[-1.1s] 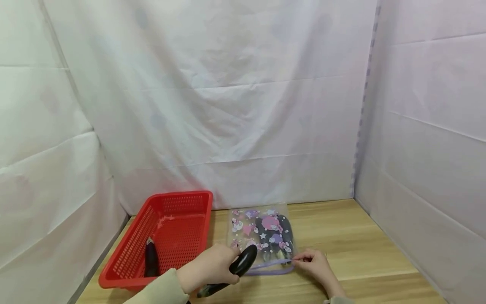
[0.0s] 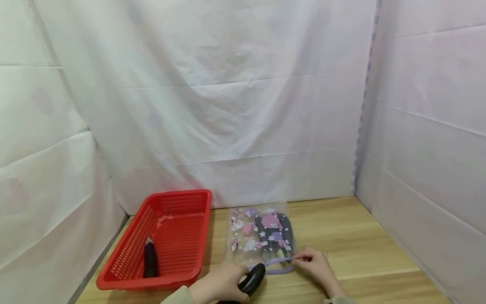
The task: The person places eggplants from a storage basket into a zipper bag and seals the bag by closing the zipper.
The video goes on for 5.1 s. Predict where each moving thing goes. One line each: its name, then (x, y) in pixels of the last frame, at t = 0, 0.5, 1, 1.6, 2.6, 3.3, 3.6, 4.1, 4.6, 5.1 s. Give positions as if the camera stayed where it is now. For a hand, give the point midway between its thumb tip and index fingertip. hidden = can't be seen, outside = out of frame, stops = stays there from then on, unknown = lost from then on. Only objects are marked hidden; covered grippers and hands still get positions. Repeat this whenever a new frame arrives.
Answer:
dark purple eggplant: (244, 289) (245, 287) (249, 291) (246, 287) (250, 276) (252, 271) (252, 270) (252, 271) stops
left hand: (248, 295) (249, 294) (253, 301) (249, 295) (256, 271) (254, 278) (253, 275) (256, 275) (255, 279) (250, 296)

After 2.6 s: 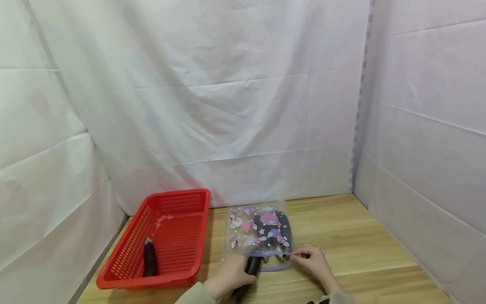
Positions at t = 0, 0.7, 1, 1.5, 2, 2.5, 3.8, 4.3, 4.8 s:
dark purple eggplant: (249, 273) (251, 268) (251, 267) (251, 268) (252, 269) (254, 269) (255, 266) (255, 258) (255, 249)
left hand: (256, 268) (253, 274) (253, 272) (255, 272) (255, 276) (250, 292) (252, 285) (253, 281) (251, 281)

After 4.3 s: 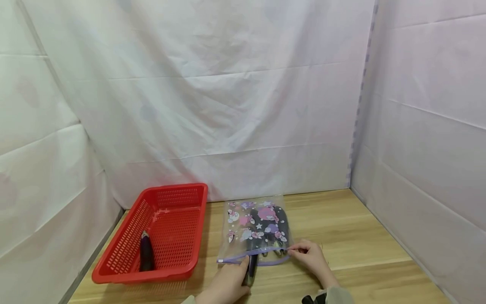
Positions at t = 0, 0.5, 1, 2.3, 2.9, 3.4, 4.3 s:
dark purple eggplant: (253, 253) (252, 245) (252, 243) (252, 231) stops
left hand: (250, 276) (248, 277) (249, 264) (249, 245) (249, 253) (228, 258) (166, 220)

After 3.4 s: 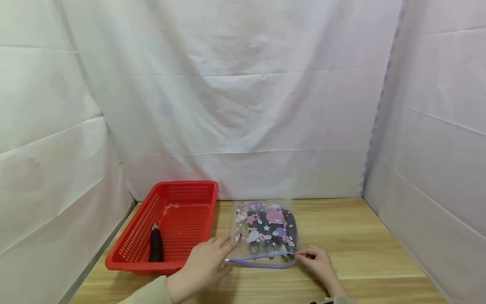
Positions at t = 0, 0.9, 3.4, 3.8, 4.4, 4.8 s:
dark purple eggplant: (156, 245) (156, 245) (181, 223) (182, 223) (181, 223) (179, 221)
left hand: (235, 257) (176, 215) (184, 222) stops

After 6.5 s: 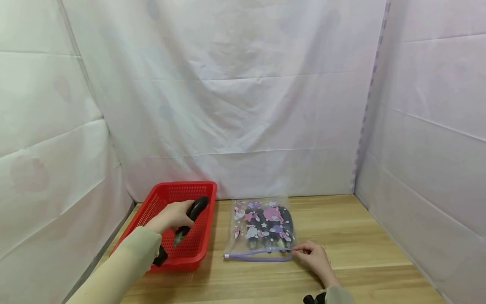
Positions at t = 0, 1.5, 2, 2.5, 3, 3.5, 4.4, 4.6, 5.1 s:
dark purple eggplant: (189, 220) (217, 230) (225, 237) (234, 249) (242, 264) (242, 274) (237, 273) (235, 273) (235, 270)
left hand: (195, 219) (223, 227) (232, 234) (242, 246) (249, 264) (248, 275) (244, 276) (241, 277) (237, 266)

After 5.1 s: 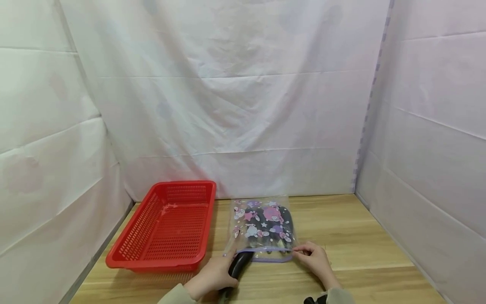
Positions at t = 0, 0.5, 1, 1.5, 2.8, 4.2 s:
dark purple eggplant: (234, 271) (239, 265) (241, 260) (243, 258) (242, 231) (239, 229)
left hand: (237, 267) (242, 257) (244, 253) (247, 259) (246, 254) (228, 249)

